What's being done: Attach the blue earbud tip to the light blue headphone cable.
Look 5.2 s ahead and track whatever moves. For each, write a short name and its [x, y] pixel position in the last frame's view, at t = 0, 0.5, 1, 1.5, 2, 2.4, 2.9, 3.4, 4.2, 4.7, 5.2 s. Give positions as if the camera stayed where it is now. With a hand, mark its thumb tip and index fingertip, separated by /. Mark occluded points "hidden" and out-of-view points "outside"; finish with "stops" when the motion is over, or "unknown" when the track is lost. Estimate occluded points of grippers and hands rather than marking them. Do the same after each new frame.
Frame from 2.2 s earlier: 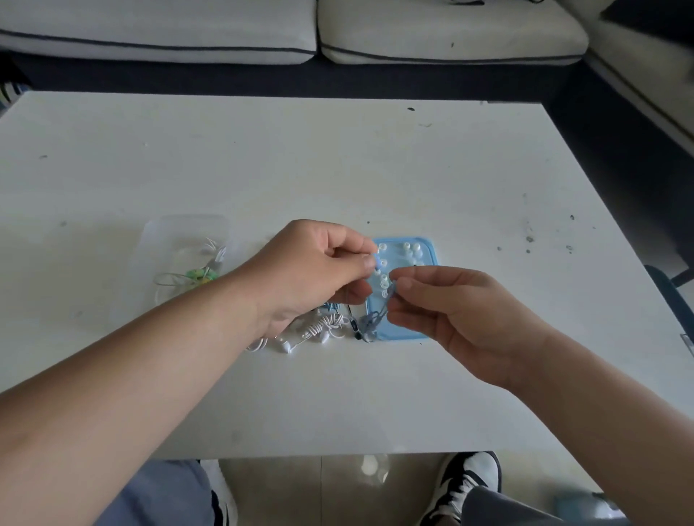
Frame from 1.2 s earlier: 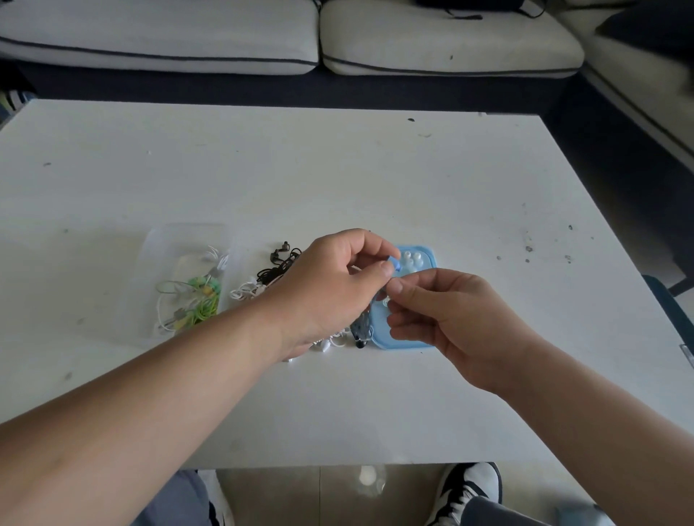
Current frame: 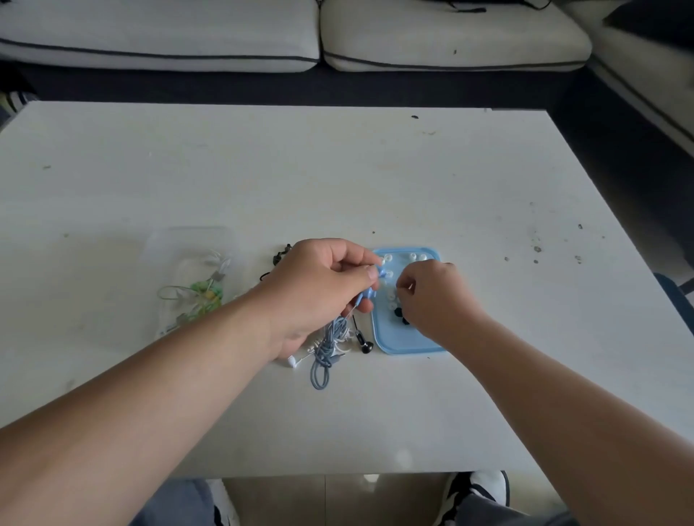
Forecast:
light blue earphones: [334, 336] [332, 335] [341, 315] [334, 306] [336, 306] [336, 305] [335, 307] [341, 302] [342, 301] [341, 296] [333, 303]
translucent white earbud tip: hidden hidden [372, 269] [363, 251] [361, 245] [363, 247] [365, 249] [358, 238] [363, 230] [355, 229] [345, 227]
left hand: [370, 273]/[378, 270] [360, 274]/[366, 270] [355, 264]/[360, 255] [341, 242]/[346, 233] [342, 241]/[349, 233] [345, 245]/[352, 239] [346, 250]/[355, 245] [346, 242]/[351, 239] [347, 237]/[347, 234] [340, 232]/[341, 226] [335, 228]/[336, 222]
right hand: [414, 292]/[400, 297] [414, 298]/[408, 307] [379, 277]/[383, 272] [371, 264]/[364, 256] [373, 255]/[361, 244] [374, 257]/[360, 253] [371, 257]/[359, 256] [367, 249]/[360, 250] [371, 241]/[353, 240] [364, 243]/[348, 241] [358, 248]/[339, 233]

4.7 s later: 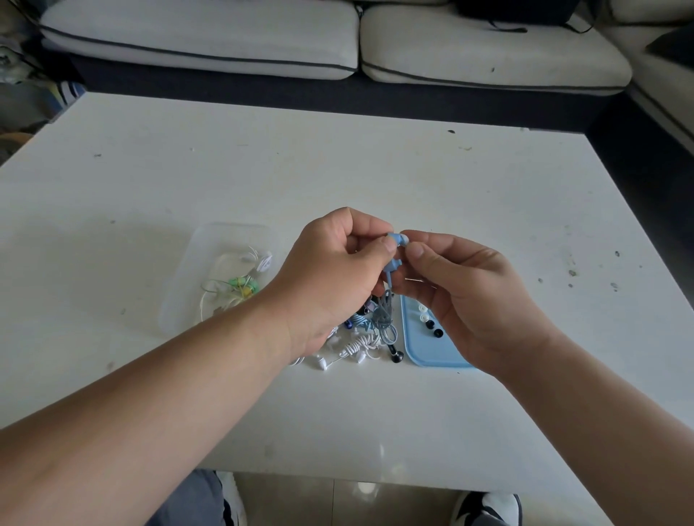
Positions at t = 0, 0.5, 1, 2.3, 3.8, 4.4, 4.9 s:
light blue earphones: [385, 304] [377, 310] [387, 306] [396, 304] [399, 308] [395, 325] [393, 307]
translucent white earbud tip: [404, 240] [396, 236] [411, 240] [408, 237] [413, 243] [411, 253] [406, 245]
left hand: [390, 241]/[391, 235] [384, 237]/[386, 231] [388, 242]/[400, 239] [388, 240]/[390, 237] [399, 247]/[404, 236] [401, 256]/[408, 245] [396, 246]/[398, 237]
right hand: [414, 254]/[397, 250] [407, 258]/[389, 242] [419, 253]/[405, 250] [411, 246]/[405, 254] [426, 248]/[417, 246] [419, 260]/[398, 259] [424, 252]/[414, 252]

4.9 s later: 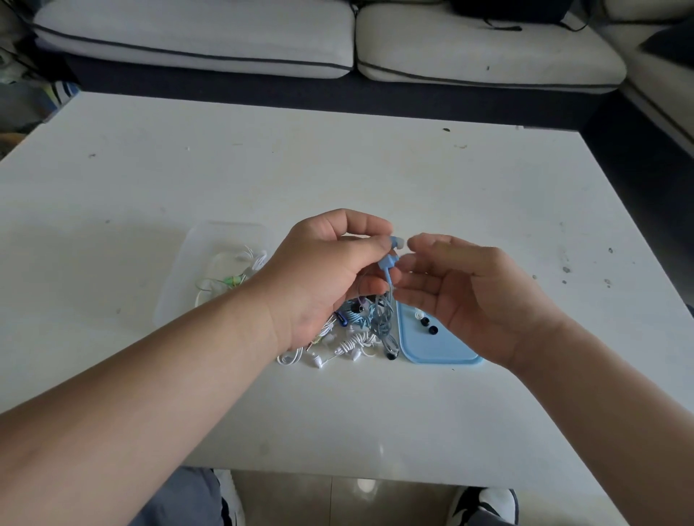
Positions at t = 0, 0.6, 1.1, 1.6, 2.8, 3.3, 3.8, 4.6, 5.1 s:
light blue earphones: [386, 304] [390, 293] [409, 304] [396, 311] [386, 306] [386, 306] [386, 303] [394, 299] [384, 296]
translucent white earbud tip: [399, 242] [402, 245] [412, 248] [406, 252] [395, 243] [398, 242] [397, 237] [398, 233] [392, 233]
translucent white earbud tip: hidden hidden hidden hidden [410, 258] [410, 256] [408, 250] [406, 245] [397, 246]
left hand: [389, 243]/[391, 234] [380, 249]/[395, 238] [405, 250]/[411, 252] [406, 267]/[405, 270] [390, 255]/[396, 253] [392, 252]/[398, 251] [391, 247]/[400, 248] [393, 243]/[403, 243] [385, 243]/[396, 244]
right hand: [416, 249]/[406, 250] [410, 250]/[402, 253] [426, 244]/[419, 258] [427, 311]/[428, 319] [415, 263]/[408, 266] [414, 261]/[405, 265] [415, 257]/[401, 262] [419, 250]/[411, 258] [405, 250]/[398, 257]

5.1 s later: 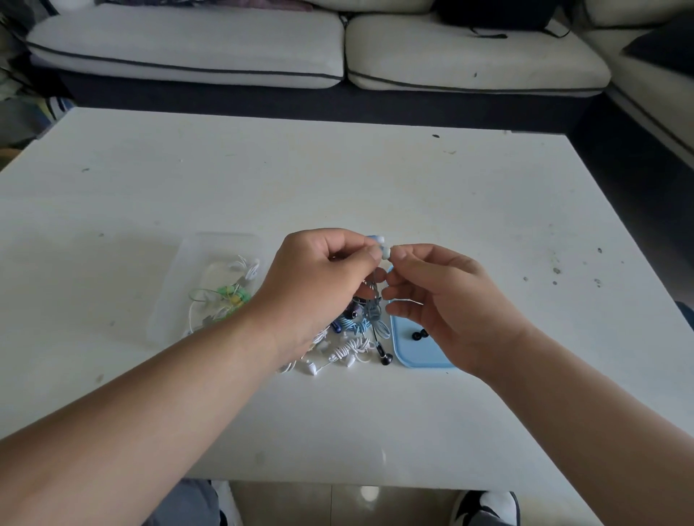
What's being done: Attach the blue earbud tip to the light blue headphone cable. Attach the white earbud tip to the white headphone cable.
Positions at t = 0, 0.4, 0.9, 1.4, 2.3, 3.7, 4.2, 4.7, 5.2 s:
light blue earphones: [374, 302] [241, 270] [220, 282] [205, 290] stops
white earphones: hidden [267, 303] [267, 303] [328, 295] [306, 299] [356, 322] [361, 298] [393, 281] [382, 282]
translucent white earbud tip: [381, 240] [247, 197] hidden hidden hidden hidden hidden hidden hidden
translucent white earbud tip: [386, 253] [262, 213] hidden hidden hidden hidden hidden hidden hidden
left hand: [375, 250]/[385, 251] [253, 212]/[255, 217] [218, 273]/[214, 277] [308, 333]/[297, 325] [284, 281]/[286, 291] [412, 279]/[415, 278] [396, 261]/[399, 259] [401, 262]/[410, 259] [391, 261]/[401, 251]
right hand: [394, 256]/[388, 263] [296, 258]/[291, 278] [272, 264]/[269, 279] [353, 287]/[349, 301] [316, 331]/[318, 295] [419, 281]/[418, 285] [421, 273]/[404, 275] [412, 265]/[392, 273] [416, 288]/[410, 276]

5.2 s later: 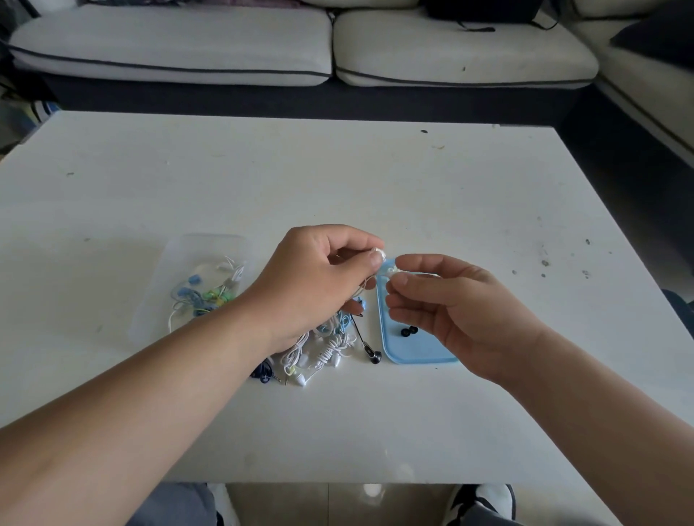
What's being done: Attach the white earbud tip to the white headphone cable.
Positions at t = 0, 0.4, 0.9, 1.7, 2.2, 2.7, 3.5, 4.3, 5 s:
white earphones: [367, 280] [377, 272] [398, 276] [374, 274] [374, 284] [376, 275] [370, 260] stops
white earbud tip: hidden hidden hidden hidden hidden [419, 264] [386, 248] [381, 241] [378, 237]
left hand: [374, 258]/[384, 248] [376, 254]/[382, 243] [405, 259]/[409, 253] [371, 267]/[380, 256] [372, 274]/[380, 268] [373, 265]/[380, 258] [370, 243]/[377, 239] [367, 240]/[372, 232] [368, 235]/[371, 231]
right hand: [400, 284]/[394, 273] [400, 280]/[385, 275] [410, 286]/[410, 286] [436, 278]/[421, 277] [418, 297]/[407, 302] [423, 270]/[426, 261] [382, 261]/[390, 254] [385, 252]/[380, 251] [388, 244]/[380, 245]

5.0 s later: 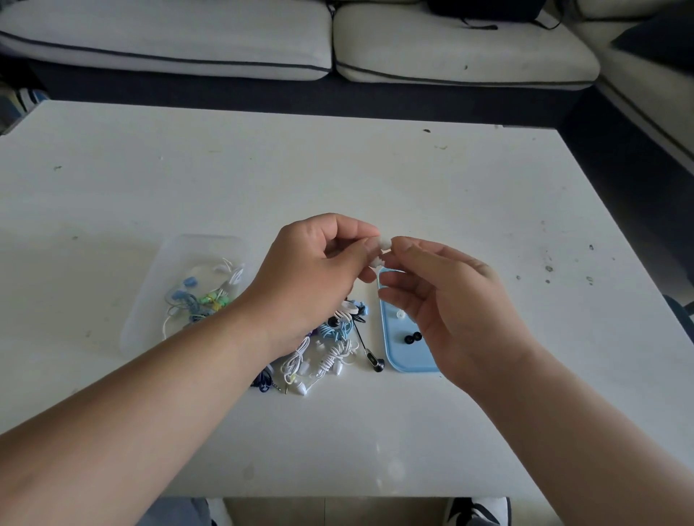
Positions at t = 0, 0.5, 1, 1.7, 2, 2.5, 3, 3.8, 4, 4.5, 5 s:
white earphones: [375, 262] [349, 306] [331, 314] [338, 309] [341, 308] [338, 309] [337, 305] [333, 302] [336, 297] [249, 227] [188, 301]
white earbud tip: [386, 244] [390, 249] [379, 249] [380, 248] [386, 248] [386, 246] [381, 238] [372, 230] [382, 235] [255, 212] [218, 236]
white earbud tip: hidden hidden hidden [396, 274] [392, 260] [390, 254] [384, 249] [377, 243] [383, 249] [261, 226] [223, 249]
left hand: [376, 241]/[379, 237] [378, 259]/[381, 241] [366, 265]/[368, 245] [372, 265]/[371, 242] [378, 263]/[377, 238] [382, 260]/[376, 235] [377, 255]/[371, 232] [371, 245]/[358, 223] [373, 255]/[367, 230] [253, 226]/[247, 208] [213, 254]/[213, 233]
right hand: [397, 251]/[388, 252] [404, 248]/[402, 260] [411, 315]/[411, 320] [403, 279]/[412, 271] [396, 271]/[389, 267] [400, 264]/[391, 260] [392, 262]/[388, 255] [393, 247]/[379, 251] [394, 251]/[376, 256] [304, 253]/[295, 269] [233, 252]/[223, 252]

